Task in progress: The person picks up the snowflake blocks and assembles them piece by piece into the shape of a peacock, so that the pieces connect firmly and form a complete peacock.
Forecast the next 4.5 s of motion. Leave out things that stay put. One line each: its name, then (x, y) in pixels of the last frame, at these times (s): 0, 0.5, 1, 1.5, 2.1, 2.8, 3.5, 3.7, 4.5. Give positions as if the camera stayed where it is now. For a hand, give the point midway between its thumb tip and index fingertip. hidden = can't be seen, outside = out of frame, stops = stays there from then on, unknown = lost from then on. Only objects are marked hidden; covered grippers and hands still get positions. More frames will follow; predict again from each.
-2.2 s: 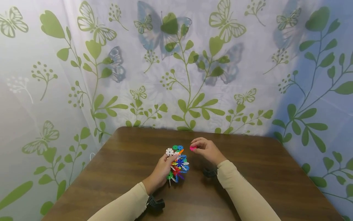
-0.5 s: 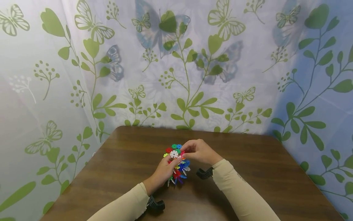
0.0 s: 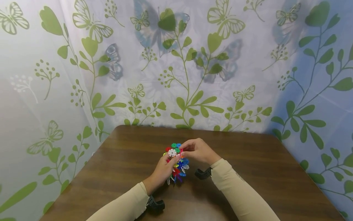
multicolored snowflake block assembly: (178, 166) (177, 165) (172, 160) (172, 161) (174, 162) (177, 165) (178, 167) (178, 167) (173, 162)
pink snowflake block: (181, 153) (179, 149) (171, 144) (172, 144) (175, 146) hidden hidden hidden hidden
blue snowflake block: hidden hidden (185, 166) (182, 166) (187, 157) (181, 149) (179, 150) (179, 151) (173, 146)
left hand: (182, 155) (181, 153) (169, 148) (165, 146) (168, 147) (173, 150) (177, 153) (177, 152) (168, 147)
right hand: (182, 153) (181, 149) (188, 162) (186, 168) (189, 157) (183, 147) (183, 152) (182, 151) (185, 157)

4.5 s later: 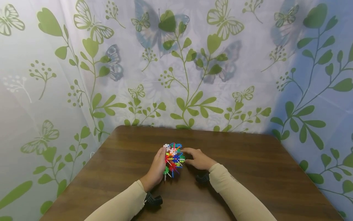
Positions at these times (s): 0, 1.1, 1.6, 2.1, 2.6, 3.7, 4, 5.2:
multicolored snowflake block assembly: (173, 161) (175, 162) (178, 166) (180, 168) (181, 168) (175, 159) (180, 158) (210, 159)
green snowflake block: (183, 158) (190, 144) (186, 142) (181, 148) (179, 151) (168, 141) (171, 141) (201, 145)
left hand: (168, 147) (169, 148) (174, 151) (179, 153) (180, 157) (172, 146) (175, 146) (203, 161)
right hand: (185, 157) (193, 146) (190, 144) (184, 149) (184, 150) (185, 146) (190, 152) (219, 153)

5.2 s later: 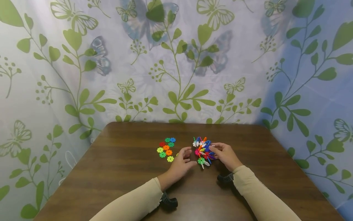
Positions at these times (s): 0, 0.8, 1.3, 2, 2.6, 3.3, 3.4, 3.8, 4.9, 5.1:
yellow snowflake block: (179, 156) (179, 156) (179, 156) (179, 156) (179, 156) (179, 156) (178, 156) (180, 164) (173, 157) (173, 158)
left hand: (196, 155) (205, 160) (205, 160) (204, 160) (176, 154) (172, 166) (172, 166) (172, 166) (169, 159) (169, 159)
right hand: (212, 146) (215, 151) (216, 151) (216, 151) (219, 147) (180, 160) (179, 162) (179, 165) (176, 158) (175, 158)

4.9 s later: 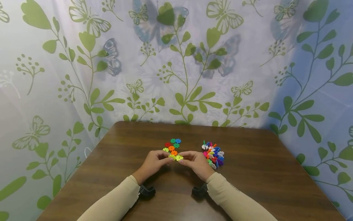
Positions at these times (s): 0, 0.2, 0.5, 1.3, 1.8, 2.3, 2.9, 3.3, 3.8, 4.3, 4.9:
yellow snowflake block: (172, 157) (172, 157) (172, 158) (171, 155) (170, 152) (169, 152) (168, 153) (169, 153) (169, 154) (169, 151) (166, 148)
yellow snowflake block: (179, 158) (178, 158) (177, 159) (176, 157) (175, 153) (175, 154) (174, 155) (174, 155) (175, 157) (174, 154) (171, 149)
orange snowflake block: (174, 153) (174, 153) (174, 153) (174, 153) (177, 156) (180, 159) (181, 151) (180, 152) (179, 153) (178, 150) (175, 146)
left hand: (175, 159) (175, 160) (175, 161) (175, 157) (173, 154) (173, 154) (172, 155) (172, 155) (174, 156) (173, 153) (170, 149)
right hand: (181, 158) (181, 159) (180, 159) (182, 156) (178, 155) (181, 159) (183, 152) (182, 153) (182, 154) (180, 151) (177, 154)

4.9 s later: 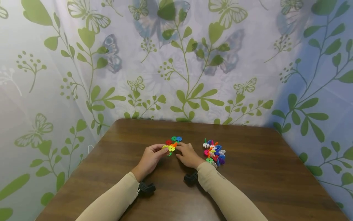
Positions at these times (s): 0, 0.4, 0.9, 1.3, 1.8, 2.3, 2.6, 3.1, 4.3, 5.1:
light green snowflake block: (169, 153) (169, 156) (179, 161) (181, 153) (179, 153) (179, 153) (179, 154) (172, 150) (169, 154) (171, 161)
green snowflake block: (177, 143) (177, 143) (177, 143) (177, 143) (177, 143) (177, 143) (177, 143) (177, 143) (178, 151) (176, 151)
left hand: (170, 148) (170, 147) (170, 148) (172, 151) (173, 151) (174, 152) (175, 154) (169, 146) (168, 147) (172, 152)
right hand: (177, 153) (172, 158) (179, 161) (182, 154) (181, 154) (181, 155) (181, 156) (180, 153) stops

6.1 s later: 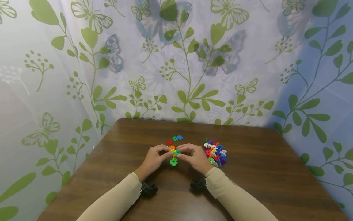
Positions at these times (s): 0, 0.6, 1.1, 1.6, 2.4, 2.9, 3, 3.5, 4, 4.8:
multicolored snowflake block assembly: (216, 153) (213, 154) (215, 153) (213, 153) (210, 151) (207, 151) stops
yellow snowflake block: (172, 150) (171, 148) (173, 148) (174, 148) (183, 148) (191, 146) (192, 146) stops
light green snowflake block: (174, 162) (174, 159) (176, 161) (177, 161) (182, 158) (188, 155) (189, 155) stops
green snowflake block: (177, 153) (177, 149) (179, 150) (180, 150) (187, 149) (196, 148) stops
left hand: (175, 153) (174, 151) (176, 152) (178, 153) (185, 149) (194, 147) stops
right hand: (180, 154) (218, 144) (228, 152) (226, 151) (219, 143) (214, 141) (213, 141) (211, 141) (211, 143) (210, 151)

